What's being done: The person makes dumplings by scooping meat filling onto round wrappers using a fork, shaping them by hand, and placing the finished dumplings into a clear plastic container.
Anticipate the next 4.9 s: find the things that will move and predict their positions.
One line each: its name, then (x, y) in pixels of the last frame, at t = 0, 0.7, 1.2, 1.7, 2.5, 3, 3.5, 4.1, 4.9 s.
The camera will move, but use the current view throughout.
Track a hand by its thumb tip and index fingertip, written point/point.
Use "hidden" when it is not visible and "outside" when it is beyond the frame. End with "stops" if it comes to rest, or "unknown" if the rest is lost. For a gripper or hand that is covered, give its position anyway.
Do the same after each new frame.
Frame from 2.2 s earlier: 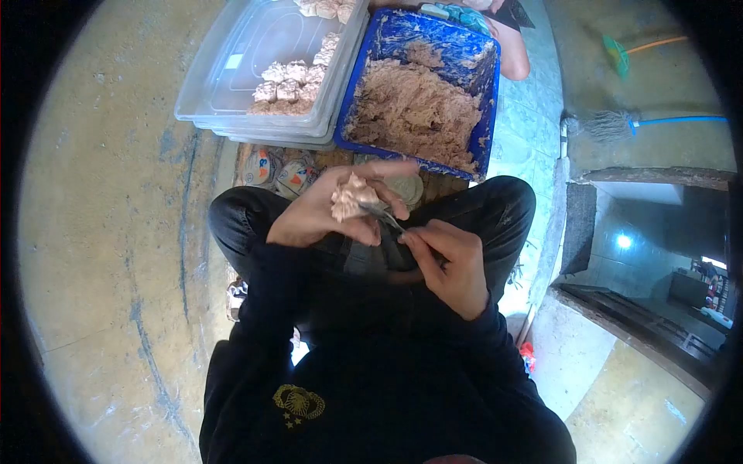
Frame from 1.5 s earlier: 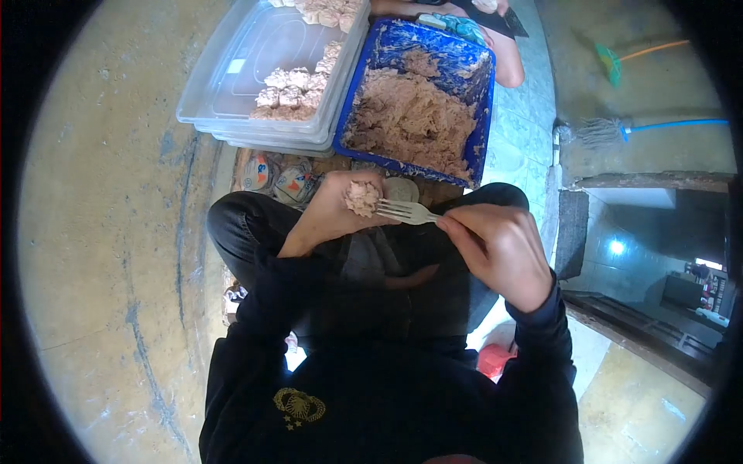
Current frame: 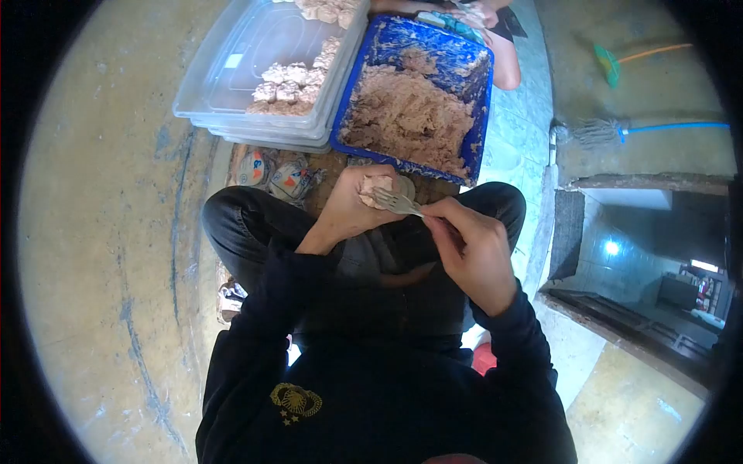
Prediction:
metal fork: (409, 208) (422, 212) (411, 210) (423, 213) (429, 216) (415, 211) (468, 183) (454, 195) hidden
meat dumpling: (376, 190) (372, 194) (380, 193) (389, 205) (380, 194) (365, 193) (281, 40) (308, 56) (307, 56)
left hand: (406, 216)/(401, 198) (403, 217)/(388, 200) (413, 208)/(408, 173) (419, 228)/(416, 201) (415, 216)/(418, 168) (413, 204)/(388, 194) (280, 61)/(288, 32) (289, 63)/(318, 50) (390, 200)/(396, 194)
right hand: (431, 222)/(434, 215) (448, 224)/(447, 212) (440, 227)/(438, 217) (456, 231)/(455, 218) (459, 236)/(453, 224) (449, 236)/(446, 223) (486, 205)/(484, 196) (465, 211)/(463, 205) (420, 142)/(425, 140)

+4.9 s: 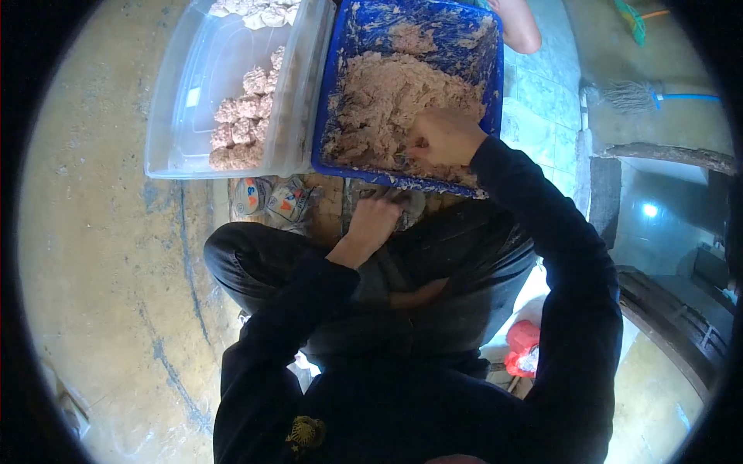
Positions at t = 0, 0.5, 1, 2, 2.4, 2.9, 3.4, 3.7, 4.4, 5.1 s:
metal fork: hidden hidden (396, 162) (410, 124) (401, 193) (401, 226) (436, 169) (480, 206) (448, 168) (413, 181)
round wrapper with meat filling: hidden (392, 212) (356, 193) (339, 195) (368, 186) (354, 217) (363, 185) (360, 181) (365, 176) (374, 178)
left hand: (397, 210)/(403, 202) (370, 225)/(376, 214) (329, 187)/(351, 173) (316, 186)/(343, 173) (325, 174)/(370, 157) (358, 217)/(367, 173) (354, 184)/(367, 164) (345, 173)/(359, 157) (358, 180)/(365, 153) (359, 166)/(375, 152)
right hand: (419, 145)/(426, 142) (421, 150)/(429, 148) (415, 173)/(405, 164) (427, 126)/(425, 123) (436, 225)/(415, 202) (433, 257)/(423, 237) (459, 202)/(456, 183) (488, 230)/(485, 226) (456, 204)/(458, 194) (426, 204)/(429, 196)

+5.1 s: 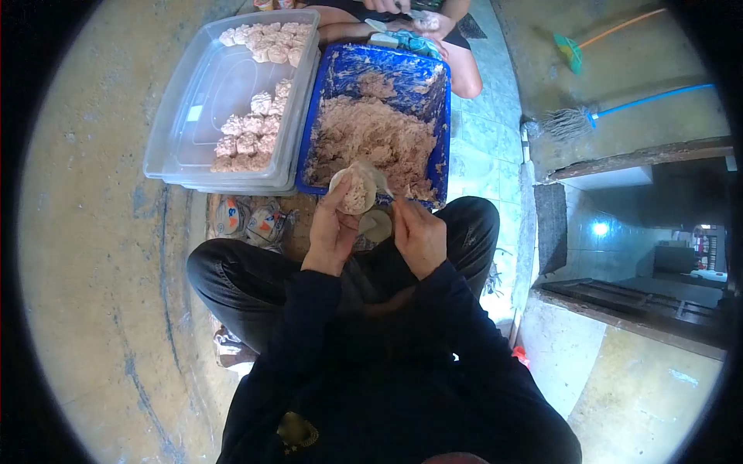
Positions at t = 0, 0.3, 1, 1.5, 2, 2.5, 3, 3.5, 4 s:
metal fork: (385, 189) (435, 220) (378, 215) (372, 214) (373, 209) (378, 213) (388, 217) (374, 234) (376, 236)
round wrapper with meat filling: (353, 190) (335, 191) (338, 196) (340, 203) (334, 188) (343, 198) (335, 216) (326, 222) (332, 225)
left hand: (342, 179)/(353, 170) (318, 176)/(336, 167) (307, 180)/(342, 170) (308, 183)/(352, 176) (292, 176)/(339, 166) (366, 214)/(366, 190) (378, 240)/(367, 207) (356, 263)/(376, 183) (370, 259)/(367, 194)
right hand: (396, 206)/(398, 200) (441, 235)/(439, 235) (398, 229)/(402, 228) (391, 221)/(397, 223) (397, 225)/(401, 225) (400, 231)/(403, 229) (405, 225)/(403, 227) (395, 243)/(397, 242) (396, 251)/(395, 249)

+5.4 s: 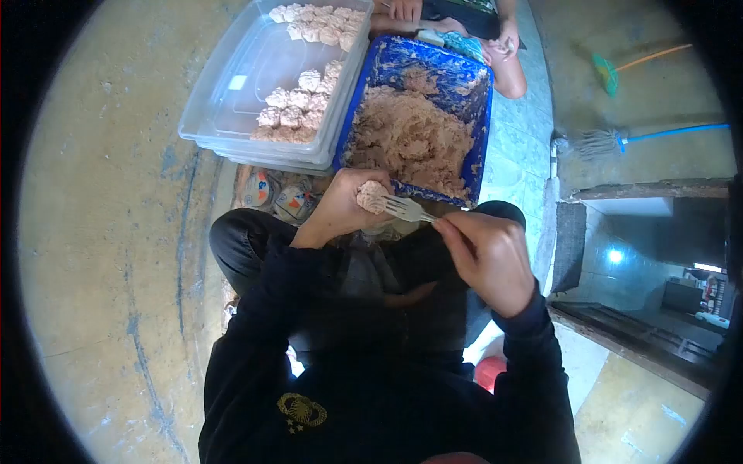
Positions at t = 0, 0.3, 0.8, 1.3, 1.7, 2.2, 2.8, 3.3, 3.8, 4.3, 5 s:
metal fork: (419, 213) (413, 223) (421, 229) (418, 223) (408, 221) (423, 212) (429, 227) (412, 236) (439, 223) (423, 212) (454, 223)
round wrapper with meat filling: (371, 196) (372, 198) (382, 202) (379, 202) (380, 206) (381, 208) (384, 212) (381, 212) (374, 207) (365, 196) (284, 74)
left hand: (394, 214)/(387, 196) (398, 231)/(393, 213) (415, 223)/(414, 187) (396, 221)/(390, 204) (402, 231)/(394, 215) (413, 231)/(401, 213) (408, 245)/(414, 199) (412, 234)/(395, 218) (406, 224)/(405, 188) (401, 207)/(385, 201) (273, 85)/(296, 73)
right hand: (438, 223)/(446, 225) (440, 233)/(446, 227) (448, 242)/(452, 241) (441, 234)/(454, 242) (431, 232)/(448, 239) (446, 222)/(450, 231) (450, 238)/(461, 246) (439, 251)/(453, 257) (460, 239)/(463, 251) (448, 229)/(455, 237) (469, 237)/(465, 248)

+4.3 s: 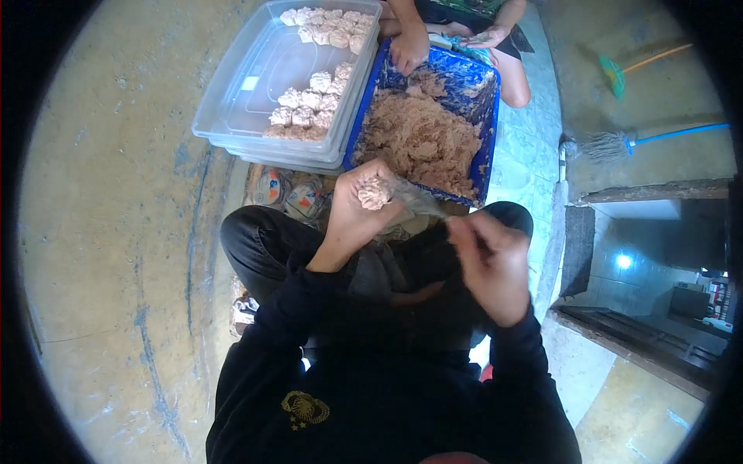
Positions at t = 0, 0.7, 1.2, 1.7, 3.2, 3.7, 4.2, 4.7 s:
metal fork: (430, 206) (462, 222) (456, 228) (447, 225) stops
round wrapper with meat filling: (374, 193) (297, 75) (305, 82) stops
crumpled wiping cloth: (244, 312) (244, 312) (244, 312) (244, 312) (239, 323) (219, 310) (219, 304) (255, 314)
left hand: (409, 204)/(394, 197) (285, 86)/(307, 75) (272, 104)/(285, 60) (256, 346)/(265, 332) (227, 310)/(230, 302) (223, 288)/(224, 282) (208, 298)/(205, 303) (248, 286)/(184, 242)
right hand: (454, 223)/(461, 232) (476, 235)/(473, 247) (469, 241)/(468, 241) (458, 236)/(460, 237) (457, 236)/(461, 237) (459, 237)/(462, 239) (458, 239)/(461, 240) (459, 238)/(460, 233)

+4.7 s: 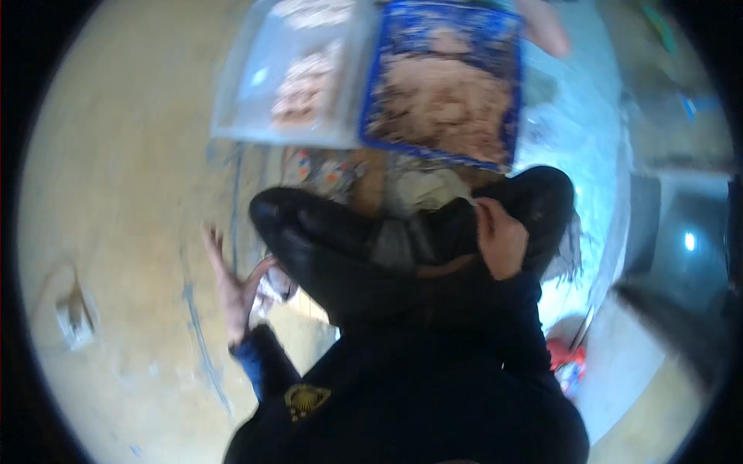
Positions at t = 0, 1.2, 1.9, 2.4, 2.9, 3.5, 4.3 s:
metal fork: (467, 198) (250, 295) (249, 320) hidden hidden (401, 205) hidden
round dumpling wrapper: hidden (423, 185) (423, 185) (423, 185) (423, 185) (423, 185) (407, 222)
crumpled wiping cloth: (273, 287) (264, 323) (276, 326) (270, 315) (291, 291) (287, 286) (287, 286)
left hand: (268, 262)/(207, 230) (240, 340)/(254, 310) (281, 335)/(280, 318) (261, 322)/(259, 307) (291, 284)/(278, 269) (343, 204)/(383, 204) (397, 183)/(386, 196)
right hand: (480, 209)/(482, 203) (252, 324)/(257, 300) (264, 331)/(262, 321) (258, 323)/(252, 297) (417, 191)/(430, 189) (415, 214)/(423, 213) (477, 133)/(491, 131)

